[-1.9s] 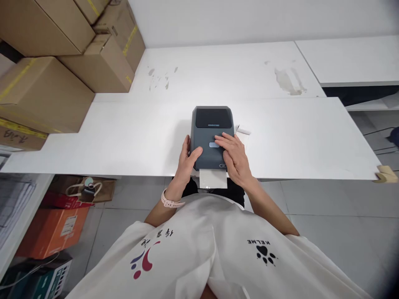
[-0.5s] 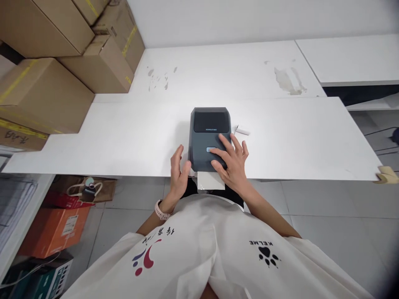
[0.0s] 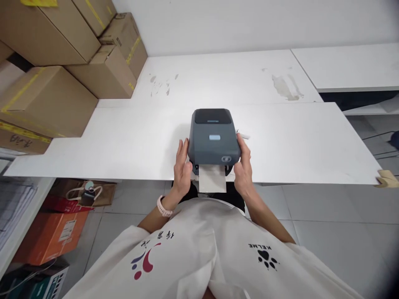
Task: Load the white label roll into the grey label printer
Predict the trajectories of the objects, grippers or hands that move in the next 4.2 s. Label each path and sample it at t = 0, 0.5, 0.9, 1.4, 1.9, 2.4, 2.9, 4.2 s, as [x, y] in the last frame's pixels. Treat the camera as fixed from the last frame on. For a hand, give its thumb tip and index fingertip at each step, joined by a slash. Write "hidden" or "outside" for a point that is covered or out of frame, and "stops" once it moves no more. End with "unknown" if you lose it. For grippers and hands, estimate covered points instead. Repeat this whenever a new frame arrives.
grey label printer: [214, 140] [211, 119] stops
large white label roll: hidden [209, 136] [210, 136] [223, 132] [240, 106] [235, 112] stops
thin white label roll: [244, 135] [244, 135] [244, 135] [244, 135] [244, 135] [242, 135] [216, 131] [209, 141]
left hand: [188, 160]/[188, 138] [198, 144]/[194, 127] [197, 143]/[194, 125] [197, 143]/[195, 125] [197, 143]/[193, 125] [196, 143]/[193, 125] [197, 144]/[194, 126] [203, 140]/[193, 124]
right hand: [235, 162]/[240, 134] [234, 56]/[252, 22] [206, 128]/[203, 111] [224, 146]/[208, 116] [230, 112]/[241, 89] [240, 140]/[241, 131] [221, 136]/[213, 125] [216, 173]/[204, 171]

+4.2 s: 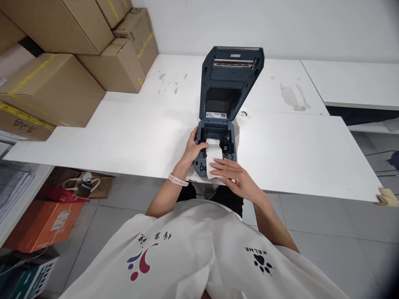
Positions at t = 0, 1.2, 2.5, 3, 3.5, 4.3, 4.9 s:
grey label printer: [219, 120] [219, 121] [219, 146] [219, 146] [220, 127] [220, 119] [220, 119]
thin white label roll: [213, 143] [213, 143] [213, 143] [213, 143] [213, 143] [215, 148] [259, 138]
left hand: [208, 143]/[200, 125] [210, 167]/[195, 147] [215, 181]/[214, 193] [184, 159]/[190, 165] [206, 143]/[199, 129] [201, 146]/[197, 125] [203, 144]/[197, 125]
right hand: [219, 177]/[208, 173] [304, 28]/[257, 38] [227, 166]/[221, 154] [222, 172]/[222, 155] [264, 71]/[297, 16] [219, 152]/[210, 145] [258, 140]/[258, 128]

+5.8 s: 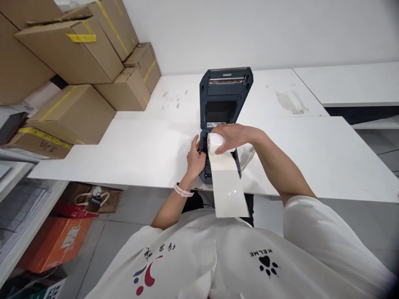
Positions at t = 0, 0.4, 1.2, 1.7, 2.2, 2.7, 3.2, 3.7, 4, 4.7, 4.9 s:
grey label printer: [221, 127] [221, 127] [221, 127] [219, 130] [220, 152] [220, 152] [221, 154] [219, 155] [220, 154] [219, 154] [222, 151]
left hand: [203, 153]/[198, 135] [203, 153]/[198, 135] [214, 161]/[199, 146] [210, 168]/[197, 152] [205, 161]/[200, 148] [216, 163]/[209, 149] [223, 198]/[217, 209] [198, 178]/[201, 177] [206, 179]/[198, 160] [206, 180]/[197, 159] [201, 171]/[198, 151]
right hand: [216, 152]/[213, 140] [213, 155]/[208, 145] [216, 181]/[210, 175] [274, 57]/[241, 63] [237, 167]/[228, 153] [236, 171]/[225, 159] [236, 171]/[225, 162] [220, 174]/[217, 165] [237, 181]/[241, 161] [244, 175]/[242, 160] [253, 170]/[248, 151]

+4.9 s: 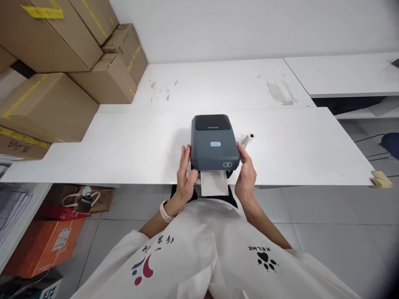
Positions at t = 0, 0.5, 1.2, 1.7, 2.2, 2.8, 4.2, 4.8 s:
grey label printer: [214, 145] [211, 122] [211, 122] [211, 122] [211, 122] [211, 122] [211, 122] [212, 146]
large white label roll: [210, 140] [210, 140] [229, 134] [244, 111] stops
thin white label roll: [249, 137] [249, 137] [249, 137] [249, 137] [256, 136] [208, 143] stops
left hand: [193, 167]/[189, 145] [195, 149]/[193, 139] [193, 148]/[193, 138] [194, 148]/[194, 138] [194, 148]/[194, 138] [196, 148]/[194, 138] [209, 167]/[191, 147] [200, 154]/[194, 146]
right hand: [244, 162]/[240, 144] [227, 76]/[250, 36] [227, 146]/[215, 117] [236, 117]/[244, 102] [254, 141]/[248, 131] [207, 147]/[200, 140] [260, 75]/[260, 56] [226, 161]/[215, 152]

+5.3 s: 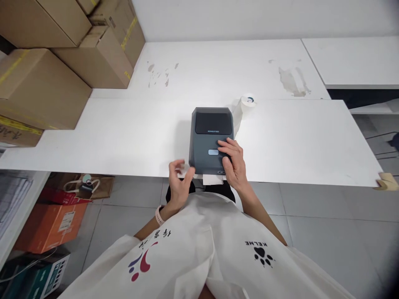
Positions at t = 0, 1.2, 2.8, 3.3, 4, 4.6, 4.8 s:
grey label printer: [212, 140] [213, 127] [213, 112] stops
large white label roll: [247, 104] [247, 104] [247, 104] [248, 103] [211, 130] [210, 133] [210, 133]
thin white label roll: [210, 139] [210, 139] [260, 128] stops
left hand: [191, 165]/[185, 159] [197, 140]/[190, 126] [196, 140]/[189, 119] unknown
right hand: [225, 158]/[216, 149] [257, 86]/[264, 29] [258, 134]/[257, 126] [243, 114]/[244, 100] [210, 141]/[206, 128] [210, 166]/[201, 155] [209, 167]/[199, 155]

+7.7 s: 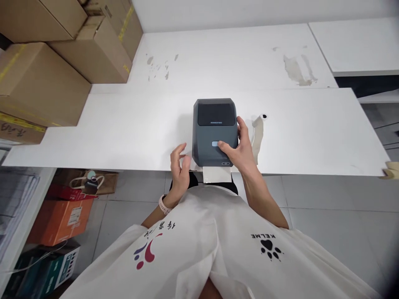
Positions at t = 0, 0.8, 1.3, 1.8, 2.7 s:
grey label printer: [215, 133] [216, 114] [215, 103] stops
large white label roll: [213, 125] [213, 125] [213, 125] [224, 125] [248, 96]
left hand: [187, 156]/[188, 148] [198, 120]/[191, 105] [200, 134]/[199, 116] stops
right hand: [220, 143]/[239, 116] [257, 82]/[267, 46] [213, 108]/[214, 86] [225, 140]/[210, 103] [267, 115]/[267, 98]

